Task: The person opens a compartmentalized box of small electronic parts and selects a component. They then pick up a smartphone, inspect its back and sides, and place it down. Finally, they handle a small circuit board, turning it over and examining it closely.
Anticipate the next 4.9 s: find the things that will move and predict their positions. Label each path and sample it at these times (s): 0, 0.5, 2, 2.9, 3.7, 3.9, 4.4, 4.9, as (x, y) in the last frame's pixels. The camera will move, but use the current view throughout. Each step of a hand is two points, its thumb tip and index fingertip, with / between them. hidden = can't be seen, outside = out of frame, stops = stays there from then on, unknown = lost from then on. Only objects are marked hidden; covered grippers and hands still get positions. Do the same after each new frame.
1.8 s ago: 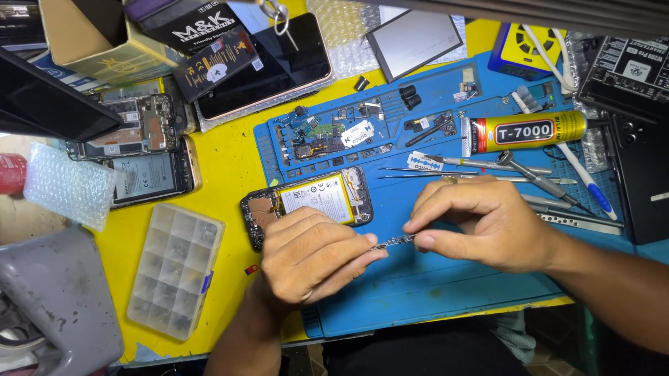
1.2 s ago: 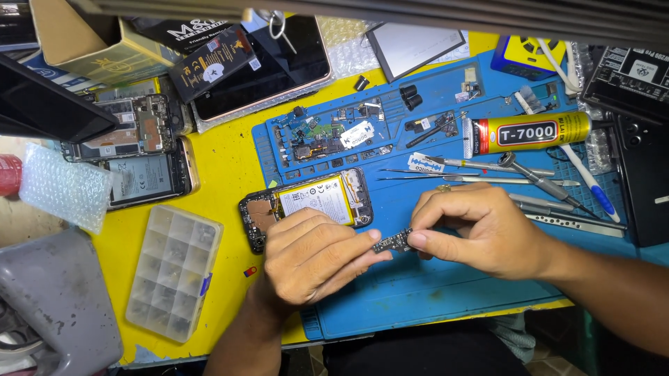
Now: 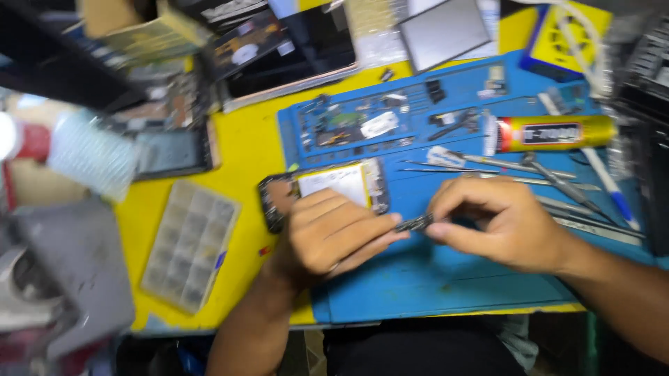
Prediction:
small black circuit board: (414, 223) (402, 236) stops
clear plastic compartment box: (190, 247) (190, 247) (330, 298) (325, 297) (329, 296) stops
left hand: (405, 233)/(397, 217) (271, 229)/(230, 187) (313, 354)/(288, 296) (232, 298)/(230, 289) (231, 290)/(233, 284) (232, 290)/(234, 283) (237, 288)/(241, 281) (236, 286)/(241, 280)
right hand: (434, 231)/(436, 225) (429, 231)/(413, 223) (331, 363)/outside (382, 312)/(380, 302) (379, 313)/(381, 304) (380, 312)/(381, 304) (384, 308)/(386, 301) (386, 307)/(388, 299)

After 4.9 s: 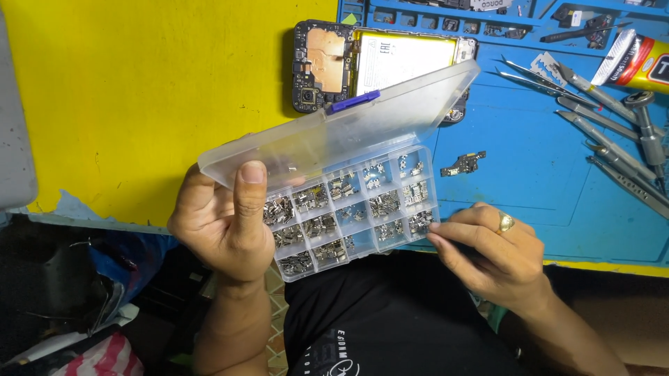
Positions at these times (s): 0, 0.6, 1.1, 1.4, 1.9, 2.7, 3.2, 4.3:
clear plastic compartment box: (349, 212) (353, 206) (354, 203) (350, 206) (344, 210) (345, 208) (352, 204) (358, 201)
tiny silver connector component: hidden hidden (493, 233) (478, 239) (469, 237) stops
left hand: (254, 167)/(258, 161) (252, 172)/(242, 147) (250, 164)/(241, 141) (257, 163)/(261, 162) (258, 167)/(256, 152) (254, 169)/(259, 153) (246, 179)/(241, 154) (246, 181)/(246, 159)
right hand: (427, 236)/(435, 227) (440, 234)/(466, 238) (505, 232)/(497, 236) (484, 237)/(485, 239) (473, 236)/(476, 239) (469, 233)/(472, 237) (464, 234)/(469, 235) (471, 236)/(467, 239)

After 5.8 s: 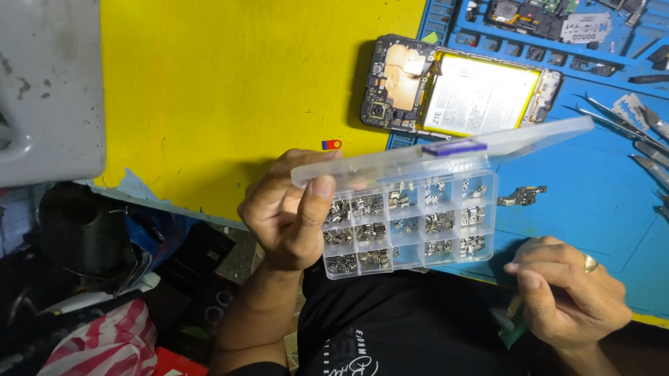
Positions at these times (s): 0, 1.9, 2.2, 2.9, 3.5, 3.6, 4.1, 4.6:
clear plastic compartment box: (406, 223) (415, 227) (416, 224) (401, 225) (411, 221) (414, 221) (402, 220) (423, 231)
left hand: (326, 182)/(331, 168) (323, 173)/(325, 162) (323, 170)/(324, 159) (327, 194)/(337, 172) (326, 185)/(334, 171) (324, 183)/(332, 175) (301, 185)/(297, 166) (330, 250)/(345, 209)
right hand: (523, 266)/(520, 268) outside unknown

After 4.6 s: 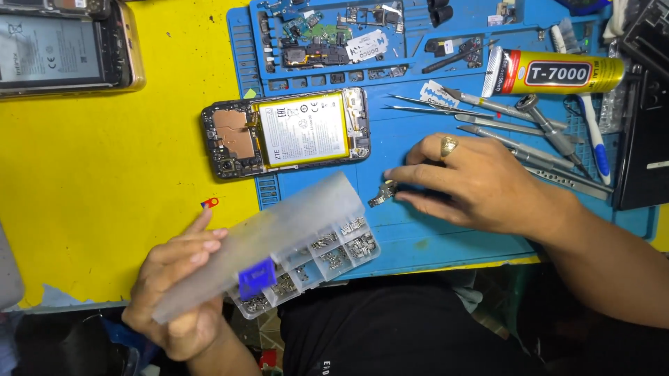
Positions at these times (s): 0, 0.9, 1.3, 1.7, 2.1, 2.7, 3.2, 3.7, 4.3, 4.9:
small black circuit board: (384, 193) (382, 194) (384, 197) (380, 200) (383, 178) (391, 156) (388, 196) (387, 201) (387, 205) (386, 207)
clear plastic compartment box: (287, 256) (306, 243) (309, 244) (128, 215) (98, 211) stops
left hand: (187, 304)/(204, 262) (324, 290)/(287, 276) (317, 288)/(282, 266) (172, 255)/(102, 220) (231, 209)/(196, 203) (381, 186)/(386, 170) (386, 211)/(384, 195) (385, 214)/(382, 197) (388, 219)/(388, 204) (386, 222)/(391, 202)
right hand: (401, 201)/(387, 174) (396, 202)/(400, 186) (401, 203)/(399, 196) (404, 207)/(391, 201) (397, 193)/(403, 184) (406, 167)/(397, 142) (404, 198)/(399, 180) (403, 201)/(398, 182) (407, 205)/(402, 186) (407, 208)/(405, 189)

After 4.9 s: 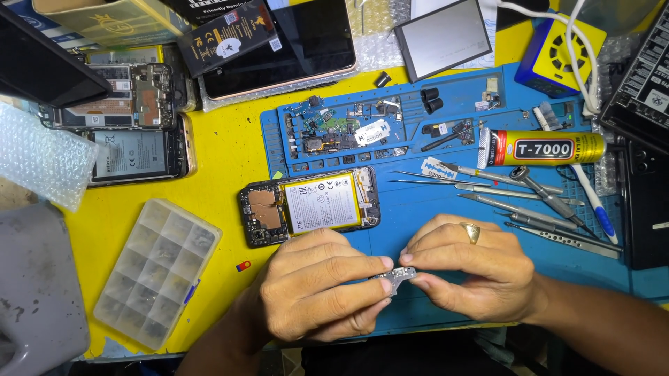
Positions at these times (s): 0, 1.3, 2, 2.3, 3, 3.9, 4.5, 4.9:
left hand: (388, 302)/(392, 283) (379, 318)/(392, 293) (383, 306)/(389, 292) (386, 304)/(388, 294) (387, 303)/(385, 293) (392, 300)/(368, 295) stops

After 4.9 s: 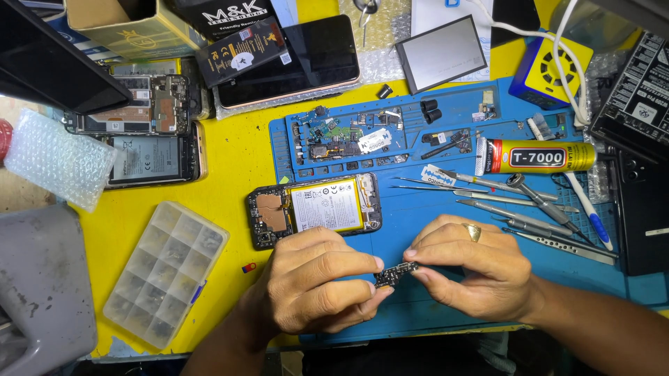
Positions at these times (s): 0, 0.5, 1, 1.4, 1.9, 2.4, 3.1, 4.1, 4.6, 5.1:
small black circuit board: (394, 274) (395, 274) (394, 273) (394, 271) (396, 270) (404, 267) (379, 229) (377, 260) (390, 244) (397, 233)
opened smartphone with yellow-edged battery: (314, 209) (314, 209) (314, 209) (314, 209) (314, 209) (314, 209) (314, 209) (313, 212) (308, 214) (299, 216)
left hand: (390, 292)/(371, 288) (390, 293)/(374, 288) (390, 294)/(379, 286) (392, 288)/(379, 279) (392, 287)/(381, 279) (400, 285)/(392, 267) (374, 241)/(364, 231) (332, 249)/(326, 177) (325, 249)/(318, 181) (311, 256)/(311, 183)
right hand: (412, 271)/(411, 256) (412, 271)/(411, 256) (412, 273)/(410, 256) (414, 270)/(409, 259) (419, 269)/(411, 258) (418, 265)/(415, 267) (397, 247)/(401, 226) (396, 267)/(380, 256) (403, 253)/(397, 244) (413, 238)/(410, 231)

